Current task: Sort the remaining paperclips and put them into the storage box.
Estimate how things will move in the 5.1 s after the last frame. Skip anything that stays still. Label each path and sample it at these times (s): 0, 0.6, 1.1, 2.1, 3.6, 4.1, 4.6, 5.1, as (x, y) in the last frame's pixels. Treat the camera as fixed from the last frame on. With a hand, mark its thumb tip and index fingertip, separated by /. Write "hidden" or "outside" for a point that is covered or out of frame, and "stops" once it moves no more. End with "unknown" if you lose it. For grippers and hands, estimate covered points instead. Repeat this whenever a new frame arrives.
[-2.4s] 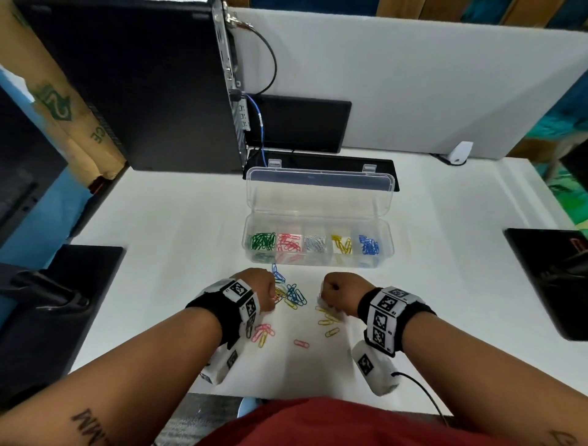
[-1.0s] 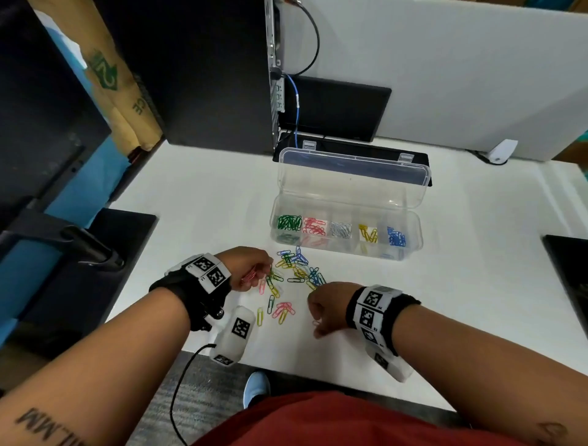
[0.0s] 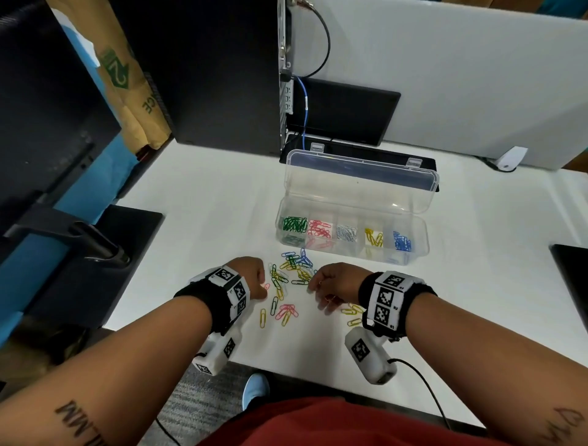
bunch of pink paperclips: hidden hidden hidden hidden (298, 222) (312, 219) hidden hidden
bunch of pink paperclips: (287, 312) (286, 312) hidden hidden (351, 225) (337, 218) hidden hidden
left hand: (265, 290)/(263, 282) (263, 288)/(256, 285) (262, 277)/(266, 270) (279, 315)/(279, 308) (300, 212)/(318, 215) (317, 183)/(321, 207) (317, 192)/(322, 201) (281, 271)/(288, 264)
right hand: (322, 293)/(312, 293) (296, 311)/(282, 302) (292, 309)/(290, 302) (310, 297)/(311, 301) (352, 224)/(337, 213) (344, 208)/(336, 206) (344, 220)/(330, 211) (319, 272)/(313, 267)

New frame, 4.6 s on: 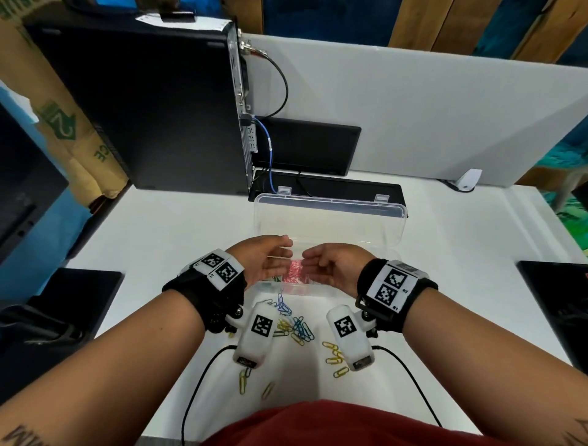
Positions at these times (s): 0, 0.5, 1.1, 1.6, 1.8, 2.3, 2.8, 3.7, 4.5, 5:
bunch of white paperclips: hidden hidden hidden hidden hidden (233, 318) hidden hidden hidden (172, 341)
left hand: (288, 238)/(294, 247) (259, 325)/(265, 315) (260, 336)/(267, 317) (266, 331)/(265, 329) (266, 332)/(261, 331) (241, 311)/(253, 303) (255, 344)/(264, 339) (262, 338)/(273, 332) (235, 323)/(227, 326) (177, 333)/(191, 319)
right hand: (319, 265)/(304, 257) (298, 321)/(292, 314) (295, 318)/(280, 313) (291, 322)/(282, 314) (295, 325)/(290, 321) (299, 312)/(287, 310) (321, 307)/(320, 310) (301, 319)/(300, 324) (300, 331)/(293, 338) (238, 328)/(245, 316)

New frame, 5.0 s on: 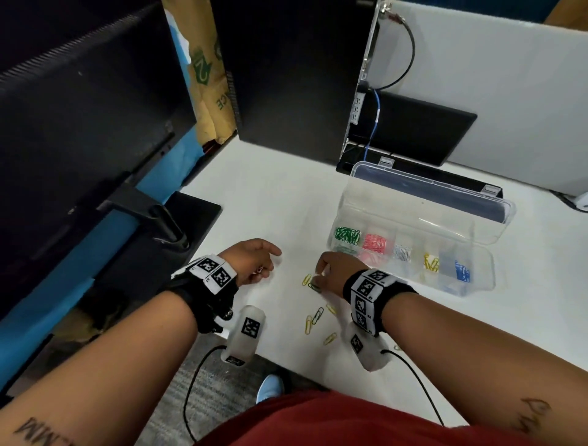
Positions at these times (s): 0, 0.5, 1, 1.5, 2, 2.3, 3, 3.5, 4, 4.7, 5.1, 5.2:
bunch of white paperclips: (260, 269) (260, 261) (345, 240) (391, 236) hidden hidden hidden hidden hidden hidden hidden hidden
bunch of white paperclips: hidden (324, 265) (396, 246) (419, 250) hidden hidden hidden hidden hidden hidden hidden hidden
bunch of yellow paperclips: (400, 333) (400, 333) (400, 333) (400, 333) (400, 333) (400, 333) (400, 333) (400, 333) (399, 340) (388, 344) (398, 347) (400, 348)
bunch of yellow paperclips: hidden hidden hidden hidden hidden hidden hidden hidden (298, 304) (323, 326) (338, 339) hidden
left hand: (264, 264)/(279, 256) (271, 249)/(275, 249) (351, 218)/(359, 230) (396, 207)/(405, 224) (415, 211)/(423, 228) (364, 228)/(363, 239) (306, 291)/(317, 276) (311, 294)/(317, 280) (300, 309)/(310, 298) (340, 352)/(328, 326) (336, 343)/(343, 333) (336, 344)/(342, 334)
right hand: (312, 278)/(318, 271) (314, 276)/(318, 275) (394, 247)/(390, 239) (427, 221)/(415, 235) (422, 238)/(420, 238) (408, 300)/(399, 293) (416, 260)/(418, 261) (404, 288)/(401, 281) (397, 348)/(383, 321) (398, 342)/(388, 338) (399, 349)/(390, 335) (401, 347)/(393, 336)

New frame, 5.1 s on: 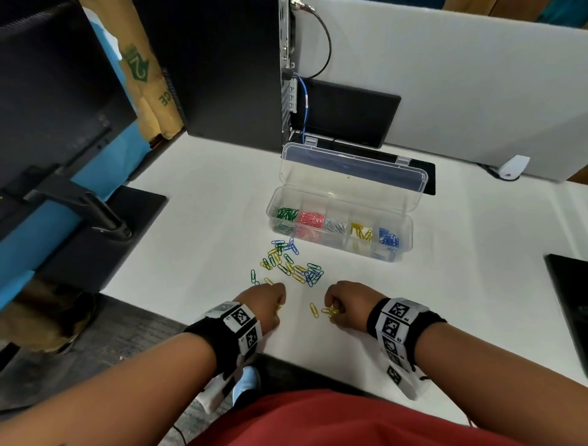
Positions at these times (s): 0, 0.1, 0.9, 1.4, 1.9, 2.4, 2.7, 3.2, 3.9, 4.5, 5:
bunch of yellow paperclips: (330, 311) (332, 311) (362, 285) (384, 266) (386, 226) (361, 227) hidden hidden hidden hidden hidden
bunch of yellow paperclips: (277, 310) hidden hidden hidden (367, 230) (358, 226) hidden hidden hidden hidden hidden
bunch of yellow paperclips: hidden hidden hidden hidden hidden hidden hidden hidden hidden (324, 261) (308, 263)
left hand: (272, 312)/(279, 303) (273, 314)/(280, 305) (307, 302)/(314, 296) (319, 305)/(316, 299) (366, 223)/(369, 216) (370, 191)/(370, 204) (315, 193)/(316, 198) (256, 259)/(261, 255) (277, 256)/(276, 258) (266, 243)/(273, 239) (270, 265)/(276, 257)
right hand: (330, 313)/(325, 302) (332, 310)/(328, 302) (349, 293)/(342, 291) (385, 256)/(379, 254) (393, 218)/(379, 215) (385, 216)/(372, 212) (365, 223)/(357, 222) (307, 271)/(300, 263) (307, 280)/(307, 282) (326, 264)/(316, 259) (295, 270)/(300, 270)

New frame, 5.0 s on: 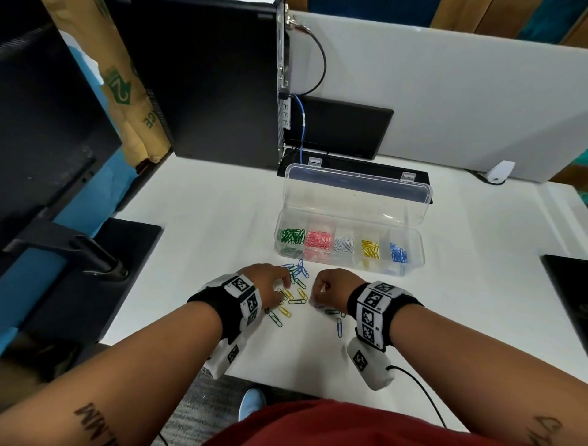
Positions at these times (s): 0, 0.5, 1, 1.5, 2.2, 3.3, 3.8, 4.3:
bunch of yellow paperclips: hidden hidden hidden hidden hidden hidden (320, 255) (369, 239)
bunch of yellow paperclips: (323, 288) (320, 279) (316, 271) hidden hidden (346, 276) (380, 266) (400, 246)
left hand: (283, 293)/(288, 283) (286, 296)/(287, 293) (266, 269)/(266, 266) (277, 307)/(280, 299) (271, 301)/(270, 292) (286, 285)/(287, 289) (326, 245)/(326, 242) (377, 212)/(383, 229)
right hand: (311, 296)/(316, 296) (305, 292)/(310, 294) (307, 287)/(303, 284) (285, 314)/(296, 307) (310, 306)/(312, 309) (335, 287)/(338, 286) (377, 265)/(369, 255) (407, 253)/(394, 238)

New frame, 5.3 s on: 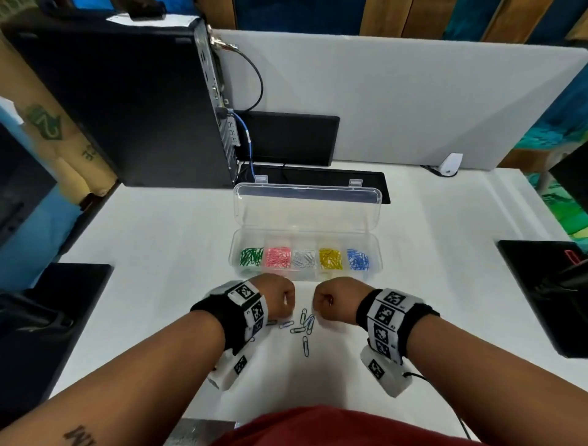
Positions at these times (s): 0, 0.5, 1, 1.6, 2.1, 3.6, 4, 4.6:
bunch of blue paperclips: hidden hidden hidden hidden (307, 340) (275, 306) (282, 309) (290, 297)
left hand: (292, 305)/(294, 302) (283, 323)/(286, 321) (253, 300)/(250, 296) (246, 297)/(253, 277) (245, 303)/(249, 302) (243, 301)/(245, 297) (264, 303)/(260, 300) (269, 304)/(262, 308)
right hand: (323, 303)/(314, 308) (312, 319)/(312, 321) (312, 327)/(318, 326) (319, 320)/(310, 321) (306, 348)/(299, 342) (282, 303)/(272, 295) (287, 306)/(278, 302) (295, 294)/(298, 301)

